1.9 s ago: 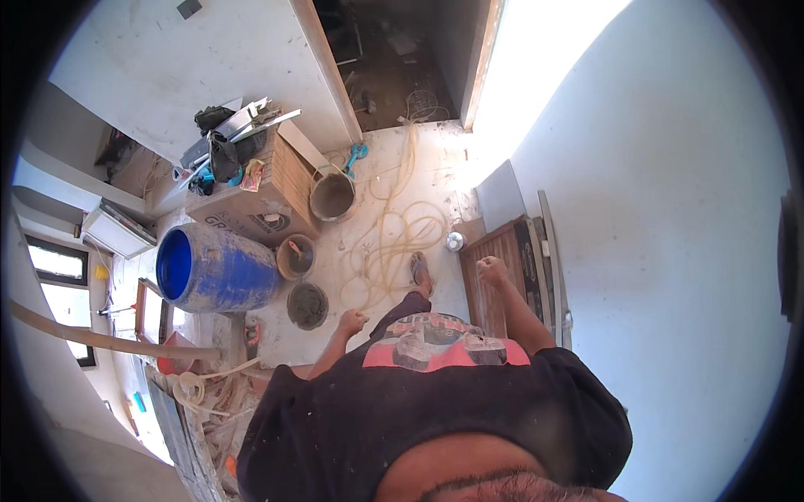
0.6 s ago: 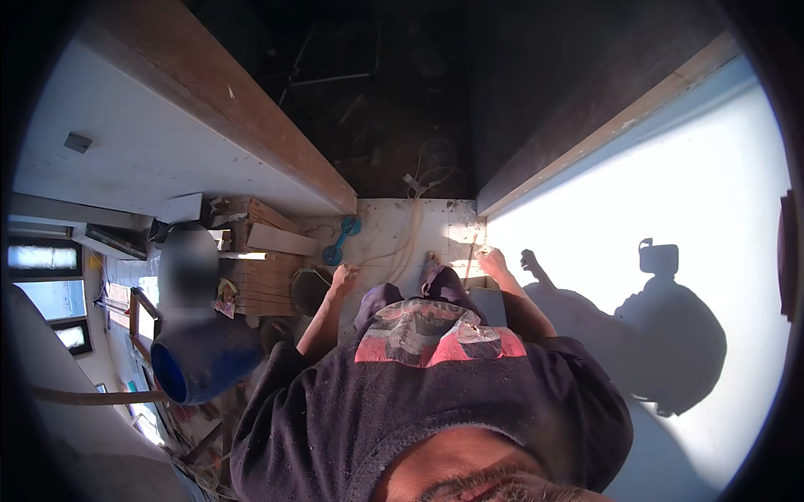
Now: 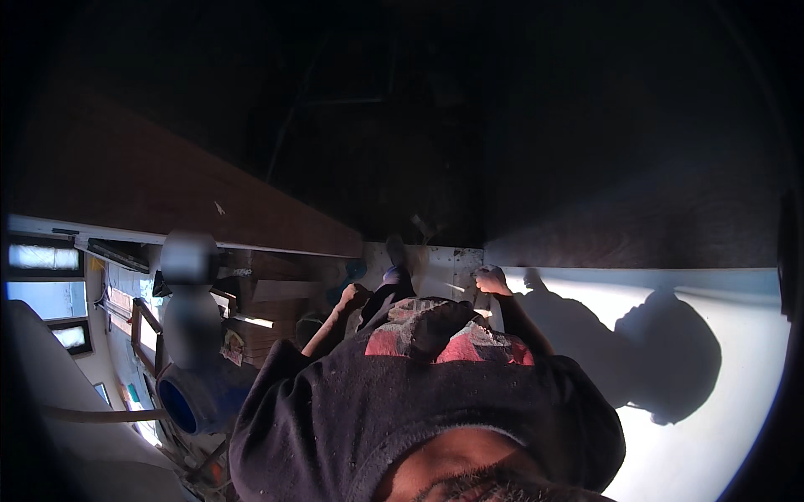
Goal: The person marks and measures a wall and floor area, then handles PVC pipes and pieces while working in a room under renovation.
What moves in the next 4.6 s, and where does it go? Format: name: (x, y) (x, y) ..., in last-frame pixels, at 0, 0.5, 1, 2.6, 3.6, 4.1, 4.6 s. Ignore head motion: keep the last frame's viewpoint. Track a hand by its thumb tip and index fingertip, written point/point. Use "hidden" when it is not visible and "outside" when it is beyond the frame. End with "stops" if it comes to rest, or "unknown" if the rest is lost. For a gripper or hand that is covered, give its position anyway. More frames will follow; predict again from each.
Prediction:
left hand: (369, 291)/(369, 294) (359, 231)/(358, 232) (352, 198)/(353, 202) (380, 59)/(387, 73) (398, 47)/(399, 59) (403, 49)/(411, 58) (412, 57)/(420, 64)
right hand: (476, 278)/(477, 283) (465, 207)/(466, 214) (460, 170)/(464, 176) (421, 3)/(423, 6) unknown

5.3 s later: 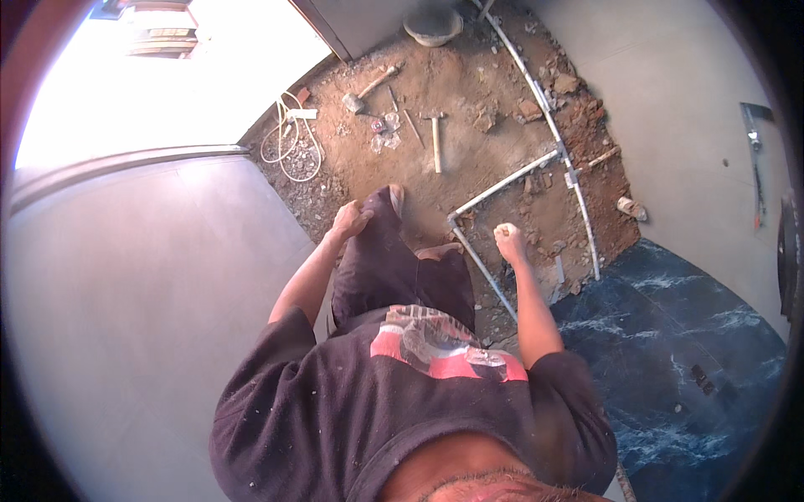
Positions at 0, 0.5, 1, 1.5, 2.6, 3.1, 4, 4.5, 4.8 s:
tape measure: (379, 127) (379, 127) (375, 130) (409, 174) (563, 288) (566, 288) (569, 288) stops
dark pencil: (392, 98) (392, 98) (391, 101) (464, 197) (540, 347) (508, 325) (514, 325) (536, 331) (538, 330)
left hand: (370, 214)/(362, 210) (372, 145)/(369, 133) (374, 140)/(380, 127) (419, 188)/(422, 190) (559, 294)/(558, 292) (563, 295)/(568, 290) stops
right hand: (494, 230)/(497, 229) (413, 130)/(417, 128) (390, 109)/(393, 110) (451, 198)/(449, 203) (537, 341)/(533, 336) (504, 319)/(500, 315) (509, 321)/(511, 322) (535, 327)/(536, 329) (538, 326)/(540, 328)

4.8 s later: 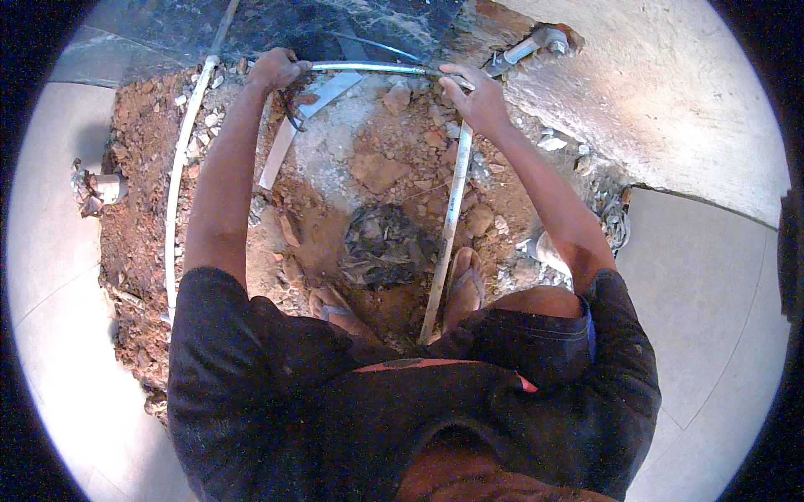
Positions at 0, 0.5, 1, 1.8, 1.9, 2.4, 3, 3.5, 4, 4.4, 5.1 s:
tape measure: (295, 75) (297, 73) (295, 74) (295, 70) (296, 70) (296, 71) (294, 74) (294, 77) (294, 79) (291, 80) (264, 94)
dark pencil: (460, 83) (453, 82) (452, 81) (451, 81) (450, 81) (444, 81) (436, 86) (432, 89) (431, 90) (428, 90) (470, 115)
left hand: (310, 66)/(292, 65) (310, 65)/(293, 66) (310, 66)/(291, 66) (309, 63)/(290, 62) (309, 62)/(290, 61) (309, 64)/(291, 64) (306, 67)/(289, 63) (304, 70)/(288, 65) (303, 74)/(284, 69) (301, 73)/(284, 68) (285, 89)/(274, 89)

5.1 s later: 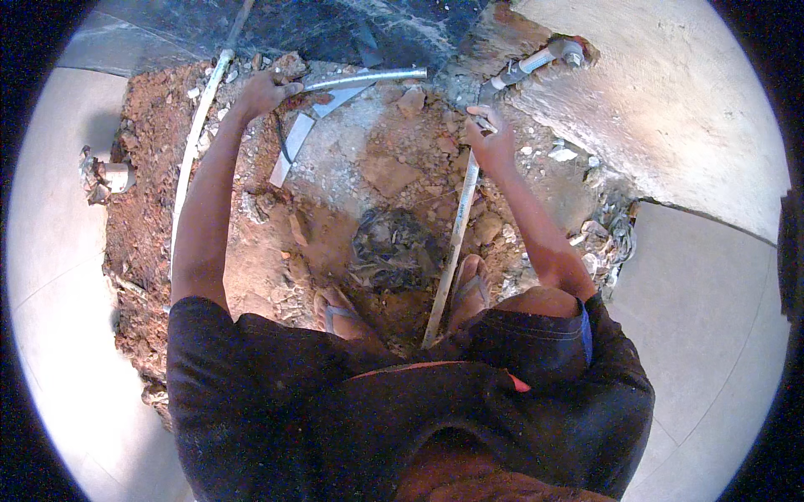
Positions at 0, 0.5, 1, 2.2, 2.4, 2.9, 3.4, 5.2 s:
tape measure: (278, 92) (246, 141) (263, 214) (323, 209) (368, 216) (386, 218) (490, 201) (554, 135)
dark pencil: (484, 123) (488, 95) (456, 86) (416, 155) hidden hidden hidden (246, 58)
left hand: (300, 87)/(288, 87) (262, 135)/(247, 150) (271, 201)/(270, 216) (316, 184)/(327, 188) (354, 183)/(367, 182) (370, 181)/(380, 181) (190, 125)/(195, 125) (235, 60)/(233, 57)
right hand: (468, 119)/(470, 109) (468, 90)/(475, 85) (442, 81)/(443, 74) (392, 160)/(391, 150) (361, 196)/(367, 177) (369, 203)/(368, 201) (473, 196)/(477, 199) (539, 115)/(546, 121)

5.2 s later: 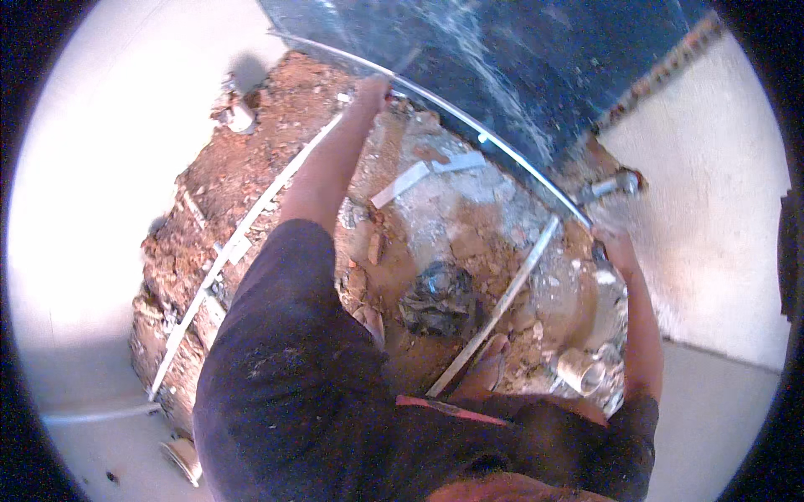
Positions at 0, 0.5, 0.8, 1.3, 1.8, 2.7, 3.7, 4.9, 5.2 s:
tape measure: (602, 251) (599, 244) (598, 241) (596, 236) stops
dark pencil: (394, 97) (400, 94) (404, 95) (404, 96) (395, 93) (411, 99) (416, 102) (412, 106) (412, 108)
left hand: (386, 93)/(384, 90) (396, 71)/(397, 78) (398, 75)/(400, 80) (402, 81)/(402, 84) (396, 80)/(399, 83) (409, 83)/(410, 86) (414, 83)/(417, 87) (411, 86)/(412, 90) (411, 87)/(411, 92)
right hand: (595, 231)/(598, 239) (592, 224)/(593, 229) (591, 221)/(589, 222) (589, 217)/(590, 220) stops

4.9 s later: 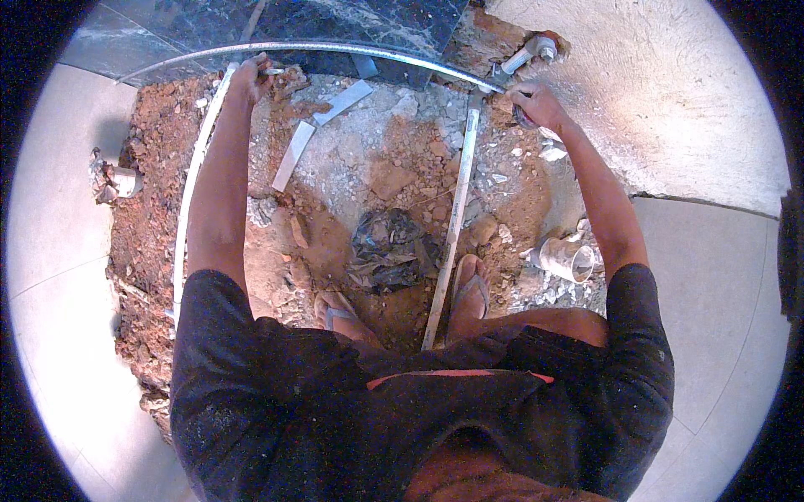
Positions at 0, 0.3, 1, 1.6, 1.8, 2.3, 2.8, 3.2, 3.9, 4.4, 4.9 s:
tape measure: (524, 113) (523, 113) (523, 113) (521, 113) (520, 112) (518, 110) (517, 110) (516, 110) (523, 111) (663, 267) outside
dark pencil: (273, 72) (273, 73) (270, 74) (268, 77) (270, 78) (273, 76) (280, 74) (285, 72) (286, 75) (246, 274) hidden
left hand: (263, 53)/(266, 56) (262, 54)/(265, 58) (259, 55)/(262, 60) (259, 58)/(261, 62) (258, 59)/(260, 64) (262, 57)/(264, 64) (271, 52)/(271, 60) (276, 52)/(277, 57) (274, 61)/(274, 68) (252, 249)/(256, 251) outside
right hand: (509, 94)/(515, 99) (509, 94)/(512, 97) (510, 94)/(510, 93) (509, 94)/(509, 93) (508, 95)/(512, 95) (508, 96)/(510, 92) (505, 99)/(509, 91) (505, 99)/(506, 90) (510, 103)/(511, 97) (625, 245)/(621, 263) unknown

